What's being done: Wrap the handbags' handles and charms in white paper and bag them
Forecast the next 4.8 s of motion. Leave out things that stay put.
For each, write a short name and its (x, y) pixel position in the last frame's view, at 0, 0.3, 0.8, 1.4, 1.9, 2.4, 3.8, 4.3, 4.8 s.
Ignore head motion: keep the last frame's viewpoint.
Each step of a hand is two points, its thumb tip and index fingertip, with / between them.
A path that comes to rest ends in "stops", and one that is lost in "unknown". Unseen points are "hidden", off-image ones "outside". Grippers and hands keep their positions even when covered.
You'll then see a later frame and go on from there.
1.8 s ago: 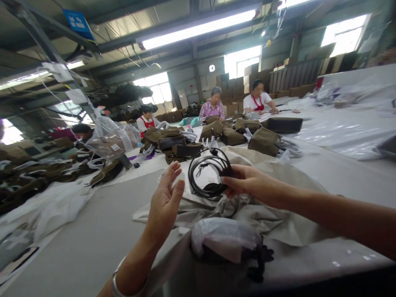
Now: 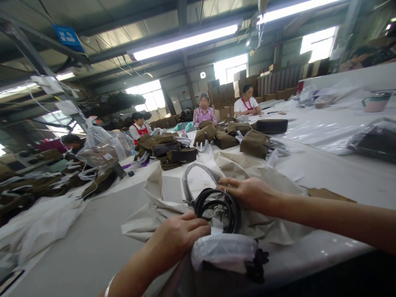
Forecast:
olive handbag with white-wrapped handles and charm: (222, 260) (223, 257) (223, 252) (220, 234) (219, 231) (218, 229) (218, 252) (216, 248) (220, 248)
coiled black shoulder strap: (217, 213) (224, 217) (224, 218) (219, 204) (212, 200) hidden hidden hidden hidden
crumpled beige stuffing paper: (238, 198) (238, 198) (238, 198) (223, 180) (229, 175) (213, 190) (203, 212) (202, 204) (199, 209)
left hand: (205, 236)/(212, 236) (209, 238)/(208, 244) (205, 229)/(205, 236) (202, 223)/(211, 227) (201, 216)/(202, 224) (212, 231)/(212, 239) (188, 205)/(192, 208) (177, 204)/(182, 198) (154, 260)/(138, 245)
right hand: (235, 192)/(216, 189) (221, 186)/(221, 189) (213, 178)/(209, 182) (254, 206)/(243, 208) (254, 191)/(240, 185) (215, 188)/(211, 191) (213, 199)/(211, 196) (201, 222)/(184, 221) (200, 221)/(174, 221)

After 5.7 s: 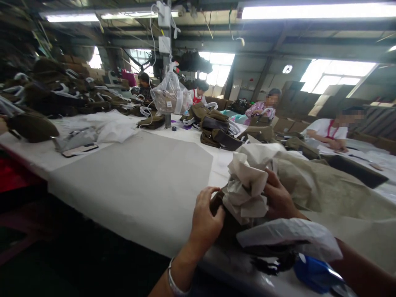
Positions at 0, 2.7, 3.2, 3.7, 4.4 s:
olive handbag with white-wrapped handles and charm: (257, 235) (243, 213) (243, 212) (248, 207) (281, 224)
crumpled beige stuffing paper: (263, 188) hidden hidden (276, 172) (304, 186)
left hand: (219, 205)/(219, 190) (227, 193)/(229, 177) (229, 196)/(231, 180) (223, 180)/(213, 167) (324, 213)/(299, 159)

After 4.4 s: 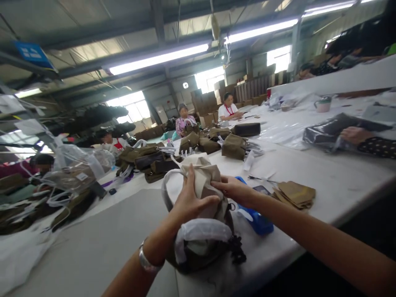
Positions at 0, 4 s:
crumpled beige stuffing paper: (203, 186) (198, 235)
left hand: (217, 198)/(192, 166) (212, 209)/(208, 203)
right hand: (210, 184)/(206, 184) (217, 196)/(215, 191)

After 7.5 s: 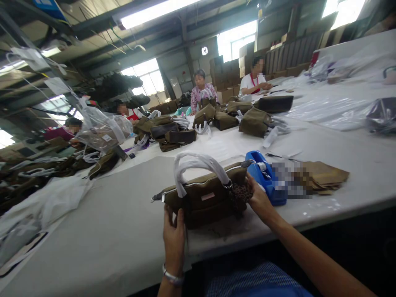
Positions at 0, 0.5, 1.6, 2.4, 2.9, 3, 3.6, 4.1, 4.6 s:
olive handbag with white-wrapped handles and charm: (207, 200) (196, 197) (197, 204) (195, 226) (193, 234) (194, 234) (196, 225) (199, 226) (198, 230)
left hand: (180, 211)/(171, 202) (213, 196)/(206, 178) (182, 166)/(180, 159) (181, 179)/(176, 182) (165, 174)/(182, 193) (161, 169)/(189, 186) (175, 169)/(177, 163) (184, 203)/(186, 200) (172, 169)/(176, 164)
right hand: (238, 187)/(242, 170) (232, 193)/(231, 179) (200, 175)/(194, 164) (203, 191)/(197, 185) (201, 204)/(189, 176) (208, 193)/(191, 184) (228, 246)/(211, 244) (229, 250)/(213, 249) (225, 240)/(208, 238)

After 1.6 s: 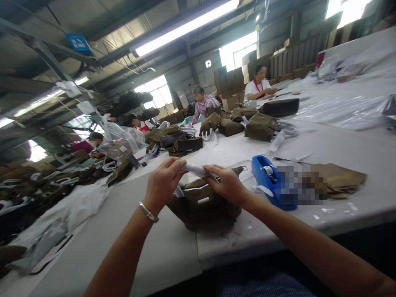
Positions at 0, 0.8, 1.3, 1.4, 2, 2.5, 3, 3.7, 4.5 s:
olive handbag with white-wrapped handles and charm: (203, 205) (201, 224) (199, 228) (199, 228) (201, 220) (203, 221) (203, 225) (203, 238) (205, 238)
left hand: (188, 170)/(186, 164) (188, 181)/(184, 184) (174, 177)/(189, 194) (171, 172)/(195, 188) (183, 173)/(184, 167) (190, 201)/(193, 200) (180, 173)/(183, 168) (201, 179)/(209, 174) (191, 184)/(191, 185)
right hand: (205, 178)/(199, 169) (208, 193)/(202, 188) (205, 202)/(193, 177) (210, 193)/(195, 184) (228, 237)/(213, 234) (229, 241)/(215, 239) (226, 232)/(210, 229) (208, 185)/(193, 178) (208, 192)/(200, 179)

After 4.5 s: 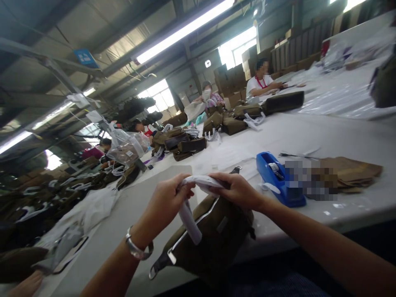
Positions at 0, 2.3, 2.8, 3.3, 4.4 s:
olive handbag with white-wrapped handles and charm: (210, 235) hidden (199, 204) stops
white wrapping paper strip: hidden (230, 158) (233, 163) (241, 173) (258, 254)
right hand: (211, 191)/(203, 179) (232, 155)/(235, 153) unknown

